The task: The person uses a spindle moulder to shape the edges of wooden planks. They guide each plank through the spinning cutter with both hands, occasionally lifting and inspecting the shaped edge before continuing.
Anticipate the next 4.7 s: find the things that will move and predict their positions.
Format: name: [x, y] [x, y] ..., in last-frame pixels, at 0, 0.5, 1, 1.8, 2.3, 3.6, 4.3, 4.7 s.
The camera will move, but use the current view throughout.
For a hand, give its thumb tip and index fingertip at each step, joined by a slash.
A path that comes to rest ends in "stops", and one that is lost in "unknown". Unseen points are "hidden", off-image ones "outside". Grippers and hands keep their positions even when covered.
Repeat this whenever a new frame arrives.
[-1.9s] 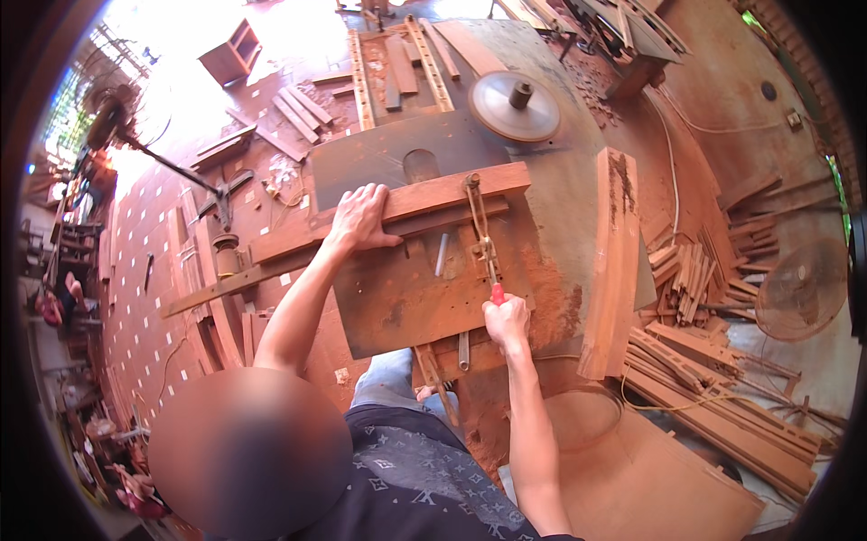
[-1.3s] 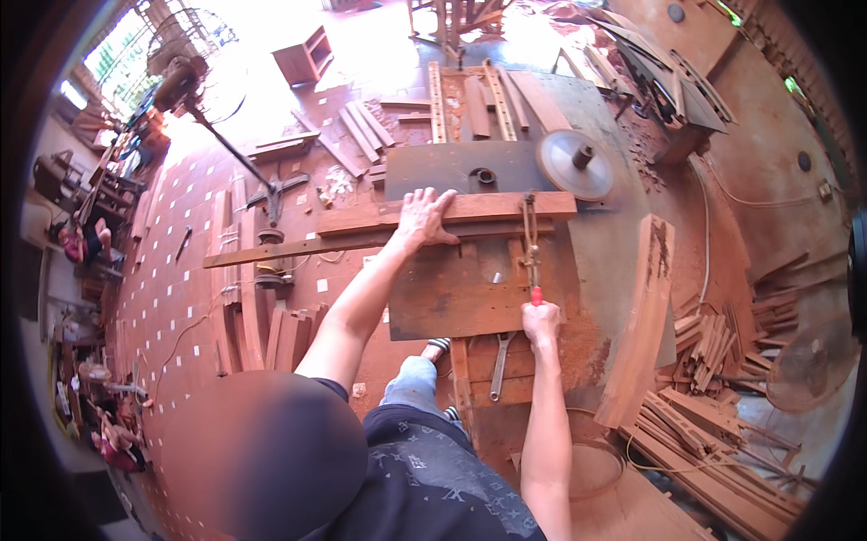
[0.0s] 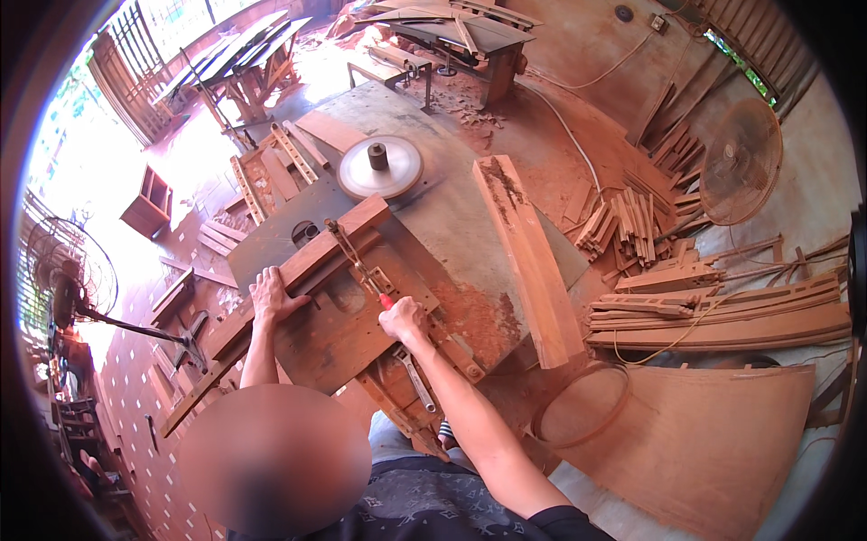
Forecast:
toggle clamp with red handle: [363, 275] [360, 274] [362, 272] [365, 270] [374, 261] [369, 262] [366, 265] [362, 267]

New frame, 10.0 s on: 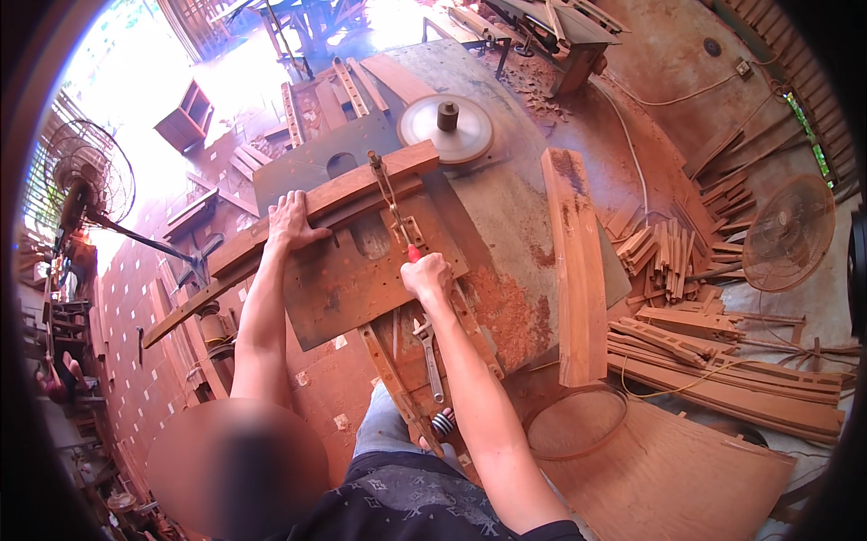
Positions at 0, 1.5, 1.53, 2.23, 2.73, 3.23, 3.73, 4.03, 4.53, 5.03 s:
straight reddish wooden plank: [320, 200] [320, 200] [320, 200] [321, 201] [326, 217] [321, 200] [318, 196] stops
metal sliding table with fence: [355, 235] [355, 235] [355, 234] [358, 236] [364, 253] [358, 234] [354, 230] [353, 229] stops
toggle clamp with red handle: [398, 220] [398, 221] [398, 220] [404, 221] [414, 241] [403, 220] [398, 216] stops
left hand: [327, 234]/[302, 198] [326, 234]/[302, 198] [326, 234]/[302, 198] [329, 236]/[304, 199] [336, 253]/[310, 216] [328, 233]/[303, 198] [325, 229]/[300, 193] stops
right hand: [412, 262]/[420, 272] [411, 260]/[418, 271] [411, 260]/[418, 271] [419, 267]/[425, 273] [427, 287]/[434, 292] [418, 265]/[423, 272] [414, 259]/[420, 266] [412, 259]/[418, 266] [409, 252]/[417, 266] [409, 250]/[416, 261]

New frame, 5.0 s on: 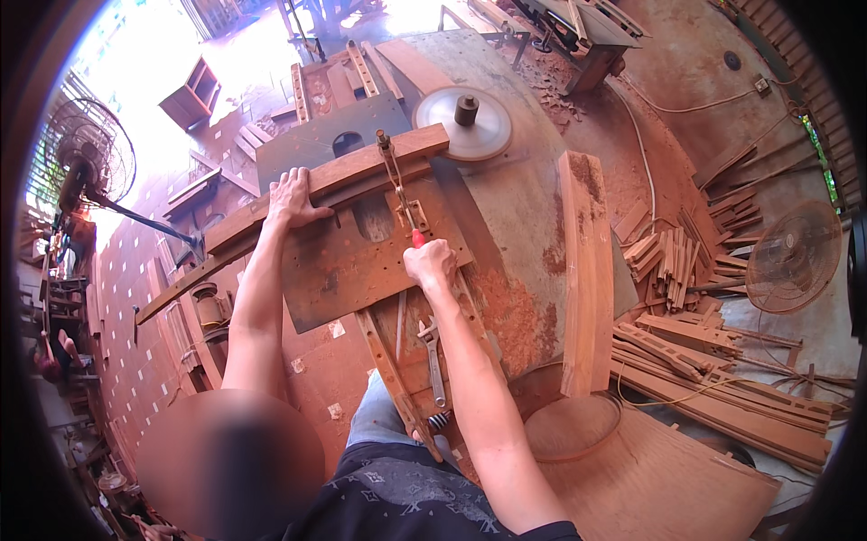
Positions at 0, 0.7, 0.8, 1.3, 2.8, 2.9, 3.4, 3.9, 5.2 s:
straight reddish wooden plank: [324, 177] [322, 169] [321, 166] [318, 163] [197, 210] [171, 180] [173, 186] [304, 228] [345, 232]
metal sliding table with fence: [359, 215] [357, 206] [356, 203] [354, 200] [374, 271] stops
toggle clamp with red handle: [404, 204] [400, 193] [399, 190] [396, 185] [437, 277] [442, 278] [438, 274] stops
left hand: [328, 214]/[305, 177] [325, 204]/[304, 167] [324, 201]/[303, 164] [324, 197]/[302, 160] [200, 234]/[190, 216] [169, 208]/[157, 194] [133, 188]/[140, 183] [251, 228]/[269, 236] [320, 262]/[305, 233]
right hand: [417, 247]/[423, 258] [410, 232]/[419, 245] [409, 227]/[417, 241] [409, 231]/[415, 239] [459, 319]/[463, 314] [462, 321]/[465, 316] [458, 320]/[463, 315] [458, 323]/[463, 321] [454, 319]/[455, 326]

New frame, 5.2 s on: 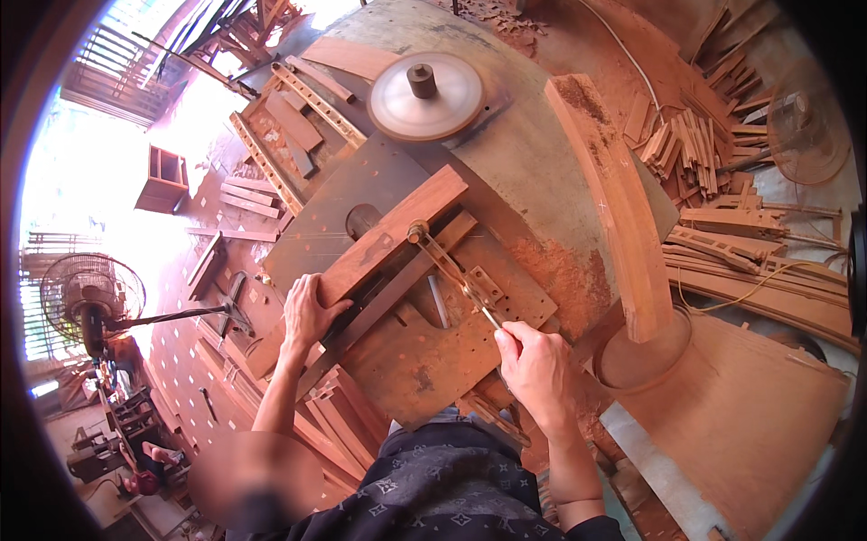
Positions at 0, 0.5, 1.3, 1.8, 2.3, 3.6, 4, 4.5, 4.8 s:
straight reddish wooden plank: [359, 262] [381, 263] [382, 261] [384, 260] [374, 275] [339, 248] [338, 246] stops
metal sliding table with fence: [404, 281] [404, 281] [404, 281] [404, 281] [407, 280] [390, 249] stops
toggle clamp with red handle: [465, 285] [465, 284] [463, 287] [460, 290] [478, 282] [441, 238] [439, 238] stops
left hand: [349, 303]/[320, 281] [364, 308]/[340, 287] [361, 310]/[336, 285] [387, 312]/[350, 271] [395, 301]/[360, 272] [348, 295]/[307, 263] stops
right hand: [503, 329]/[506, 333] [502, 331]/[508, 340] [497, 337]/[502, 330] [503, 352]/[517, 323] [504, 340]/[516, 320] [478, 287]/[481, 289] [471, 285]/[476, 284] stops

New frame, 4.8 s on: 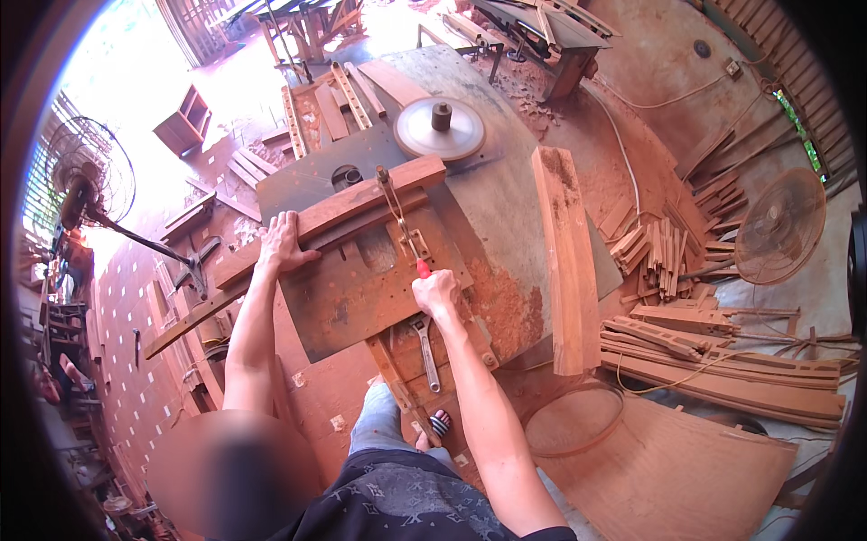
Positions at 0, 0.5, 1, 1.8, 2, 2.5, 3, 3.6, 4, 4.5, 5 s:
toggle clamp with red handle: [406, 235] [405, 233] [405, 232] [402, 230] [401, 230] [402, 228] [417, 251] [404, 230] [401, 226] stops
right hand: [423, 281]/[425, 286] [419, 278]/[423, 286] [418, 276]/[423, 285] [418, 275]/[423, 281] [418, 274]/[422, 281] [417, 274]/[423, 281] [432, 299]/[435, 303] [419, 275]/[426, 282] [418, 270]/[422, 279] [414, 265]/[422, 278] [411, 261]/[420, 279]

